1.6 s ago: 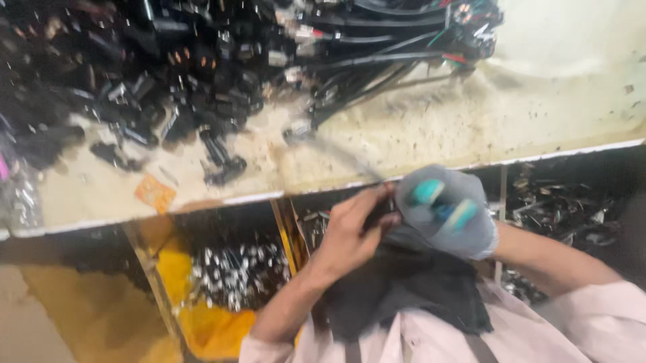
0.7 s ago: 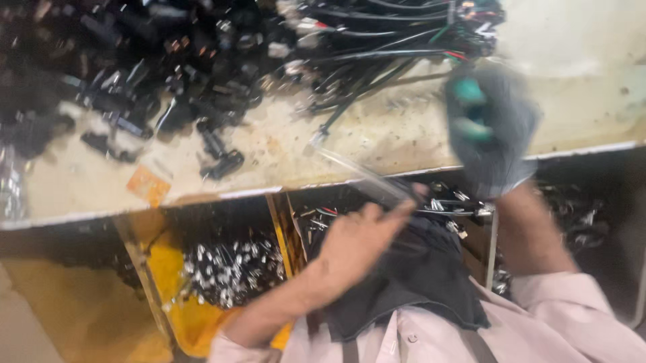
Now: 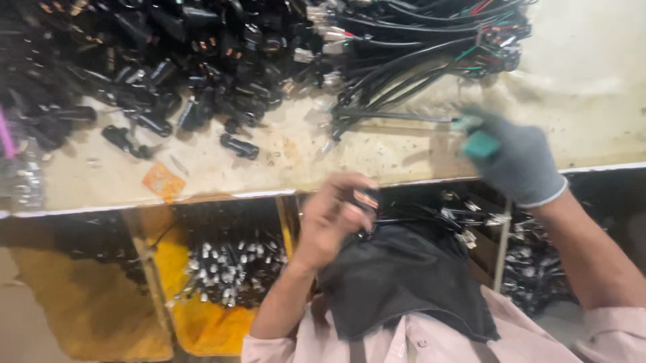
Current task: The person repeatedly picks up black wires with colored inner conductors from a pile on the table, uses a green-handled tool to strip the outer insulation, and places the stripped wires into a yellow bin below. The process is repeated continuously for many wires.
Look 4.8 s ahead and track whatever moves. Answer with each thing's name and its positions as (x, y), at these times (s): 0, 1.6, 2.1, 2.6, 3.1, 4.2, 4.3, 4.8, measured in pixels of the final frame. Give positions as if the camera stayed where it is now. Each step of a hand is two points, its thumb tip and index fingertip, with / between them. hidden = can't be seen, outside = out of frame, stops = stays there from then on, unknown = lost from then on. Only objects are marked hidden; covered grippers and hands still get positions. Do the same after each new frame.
green-handled pliers: (477, 138) (444, 162) (428, 216) (508, 145) (457, 106) (411, 200) (622, 122) (471, 124)
black sleeved wire: hidden (380, 117) (335, 154) (367, 180) hidden hidden hidden hidden
black key switch barrel: hidden (364, 203) (378, 209) (408, 224) hidden hidden hidden hidden
black sleeved wire: hidden (389, 86) (389, 86) (389, 86) (388, 98) (346, 170) hidden hidden
black key switch barrel: hidden hidden hidden hidden (243, 101) (380, 225) (373, 209) (360, 205)
left hand: (350, 203)/(356, 177) (360, 216)/(359, 182) (390, 211)/(394, 193) (397, 239)/(405, 200) (243, 117)/(253, 94) (384, 235)/(394, 218) (386, 214)/(387, 185) (377, 211)/(377, 189)
right hand: (460, 142)/(462, 118) (445, 153)/(457, 146) (409, 212)/(403, 205) (468, 154)/(473, 148) (443, 121)/(457, 107) (417, 195)/(418, 164) (521, 105)/(551, 75) (474, 104)/(477, 105)

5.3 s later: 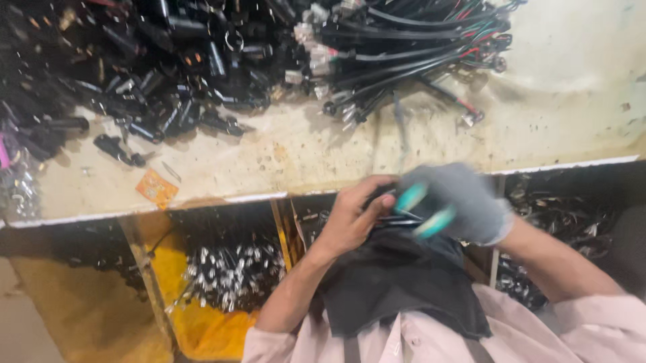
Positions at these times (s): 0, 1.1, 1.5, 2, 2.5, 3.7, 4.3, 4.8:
green-handled pliers: (426, 207) (419, 111) (422, 75) (379, 138) (462, 146) (485, 145) (440, 213) (546, 169)
black key switch barrel: (376, 200) (411, 222) hidden hidden hidden hidden hidden hidden
black sleeved wire: (401, 131) (404, 203) (405, 224) hidden hidden hidden hidden hidden
bunch of black wires: hidden (408, 69) (392, 67) (367, 116) (376, 108) stops
black key switch barrel: hidden hidden hidden (242, 91) (251, 168) (372, 198) (376, 211) (408, 227)
black sleeved wire: hidden hidden hidden hidden hidden (425, 105) (367, 193) (332, 218)
left hand: (387, 198)/(392, 183) (404, 267)/(427, 216) (344, 219)/(347, 201) (257, 115)/(257, 91) (255, 154)/(236, 149) (381, 209)/(385, 183) (392, 214)/(392, 198) (401, 244)/(398, 196)
right hand: (413, 192)/(409, 172) (395, 110)/(405, 107) (412, 68)/(431, 29) (409, 147)/(402, 108) (457, 139)/(469, 129) (485, 139)/(502, 127) (414, 206)/(418, 202) (490, 173)/(494, 166)

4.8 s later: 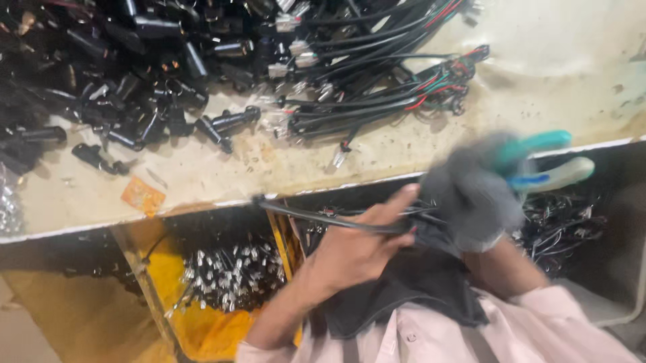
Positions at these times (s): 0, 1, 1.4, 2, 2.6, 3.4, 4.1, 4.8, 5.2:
green-handled pliers: (530, 164) (416, 156) (394, 257) (500, 134) (447, 153) (415, 195) (450, 128) (399, 165) (401, 224)
black key switch barrel: (234, 120) (321, 201) (358, 214) (416, 220) hidden hidden hidden hidden hidden
black sleeved wire: hidden (361, 144) (360, 174) (360, 160) hidden hidden hidden hidden hidden
black key switch barrel: hidden hidden hidden hidden (194, 102) (363, 212) (363, 220) hidden hidden
black sleeved wire: hidden hidden hidden hidden (366, 137) (310, 200) (465, 257) hidden hidden
black sleeved wire: hidden hidden hidden hidden hidden hidden hidden (364, 139) (304, 208)
left hand: (392, 241)/(388, 193) (326, 222)/(320, 185) (371, 214)/(380, 197) (398, 246)/(406, 216) (232, 111)/(219, 87) (377, 214)/(374, 188) (358, 234)/(369, 196) (381, 224)/(380, 191) (372, 221)/(372, 193)
right hand: (476, 170)/(480, 162) (432, 157)/(427, 133) (398, 235)/(380, 221) (439, 150)/(449, 151) (449, 156)/(442, 135) (387, 205)/(391, 194) (424, 111)/(423, 94) (408, 165)/(404, 142) (383, 229)/(372, 197)

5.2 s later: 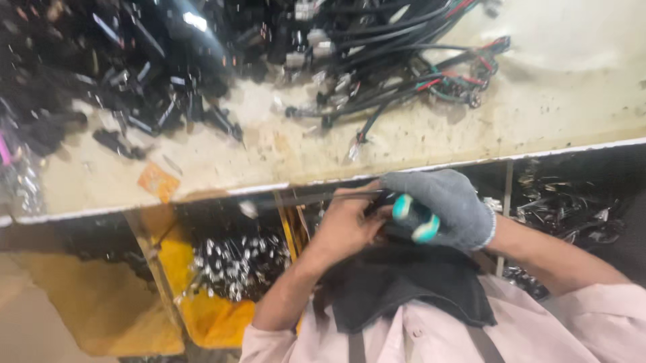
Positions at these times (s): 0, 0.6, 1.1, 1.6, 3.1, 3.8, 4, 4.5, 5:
green-handled pliers: (416, 217) (507, 146) (439, 123) (499, 170) (509, 124) (556, 180) (547, 190) (426, 152) (420, 166)
black key switch barrel: (376, 207) (401, 218) (368, 208) (374, 214) hidden hidden hidden hidden hidden
black sleeved wire: (318, 199) (353, 175) (438, 203) hidden hidden hidden hidden hidden hidden
black key switch barrel: hidden hidden hidden hidden (424, 301) (376, 204) (386, 224) hidden hidden
black sleeved wire: hidden hidden hidden hidden (383, 108) (330, 183) (348, 197) hidden hidden
black key switch barrel: hidden hidden hidden hidden hidden hidden hidden (244, 69) (316, 176)
black sleeved wire: hidden hidden hidden hidden hidden hidden hidden (363, 128) (354, 159)
left hand: (385, 214)/(386, 186) (403, 234)/(399, 186) (387, 221)/(389, 192) (397, 222)/(392, 194) (423, 318)/(453, 275) (392, 213)/(387, 192) (406, 233)/(397, 209) (255, 98)/(251, 64) (338, 190)/(324, 144)
right hand: (397, 222)/(387, 188) (472, 168)/(473, 165) (442, 101)/(454, 96) (459, 188)/(449, 195) (459, 143)/(466, 113) (471, 181)/(469, 194) (488, 201)/(490, 206) (430, 107)/(425, 97) (431, 162)/(431, 146)

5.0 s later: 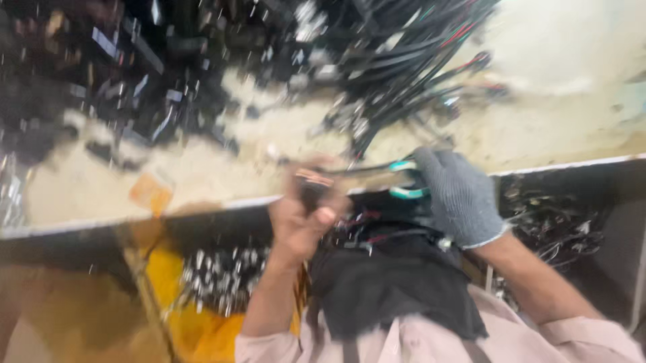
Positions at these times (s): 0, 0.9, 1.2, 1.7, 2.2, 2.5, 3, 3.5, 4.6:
green-handled pliers: (412, 179) (523, 186) (494, 165) (431, 181) (429, 153) (496, 155) (434, 187) (427, 223) (403, 66)
black key switch barrel: (313, 189) (374, 238) (384, 229) hidden hidden hidden hidden hidden hidden
black sleeved wire: (348, 171) (322, 227) (343, 202) hidden hidden hidden hidden hidden hidden
black key switch barrel: hidden hidden hidden (273, 76) (342, 133) (337, 188) (373, 216) (366, 223) (475, 309)
black sleeved wire: hidden (415, 115) (415, 115) (414, 112) (408, 107) (415, 130) (388, 152) (386, 162) (445, 226)
left hand: (334, 202)/(320, 157) (391, 244)/(396, 215) (374, 241)/(393, 199) (279, 78)/(258, 67) (347, 149)/(331, 117) (352, 192)/(338, 160) (376, 215)/(377, 195) (378, 228)/(384, 206) (438, 306)/(472, 276)
right hand: (422, 175)/(422, 161) (462, 202)/(463, 203) (442, 166)/(448, 151) (435, 163)/(434, 153) (417, 159)/(429, 136) (431, 176)/(443, 182) (401, 210)/(399, 206) (402, 214)/(407, 199) (376, 82)/(377, 61)

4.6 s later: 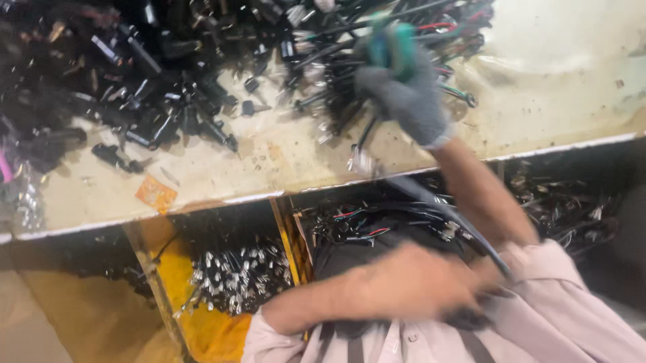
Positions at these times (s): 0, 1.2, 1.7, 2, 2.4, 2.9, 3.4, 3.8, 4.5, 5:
green-handled pliers: (391, 50) (425, 142) (404, 137) (436, 179) (540, 189) (427, 135) (418, 149) (406, 244) (471, 160) (376, 134)
black key switch barrel: hidden (239, 170) (354, 198) (368, 200) (371, 218) hidden hidden hidden hidden hidden
black sleeved wire: hidden (353, 108) (364, 108) (360, 137) (319, 191) (400, 224) hidden hidden hidden hidden
black key switch barrel: hidden hidden hidden hidden hidden hidden (258, 165) (368, 204) (364, 211) (355, 224)
black sleeved wire: hidden hidden hidden hidden hidden (356, 90) (362, 102) (345, 131) (345, 141) (407, 214)
left hand: (442, 291)/(475, 260) (232, 166)/(226, 157) (368, 203)/(367, 184) (380, 210)/(384, 185) (388, 224)/(392, 200) (340, 187)/(333, 176) (256, 168)/(253, 138) (381, 201)/(390, 188) (371, 213)/(372, 193) (357, 232)/(360, 203)
right hand: (365, 68)/(365, 47) (439, 149)/(434, 121) (421, 141)/(431, 129) (414, 184)/(404, 169) (475, 188)/(474, 200) (436, 131)/(433, 110) (426, 154)/(428, 138) (403, 215)/(388, 204) (408, 194)/(404, 172) (385, 112)/(382, 108)

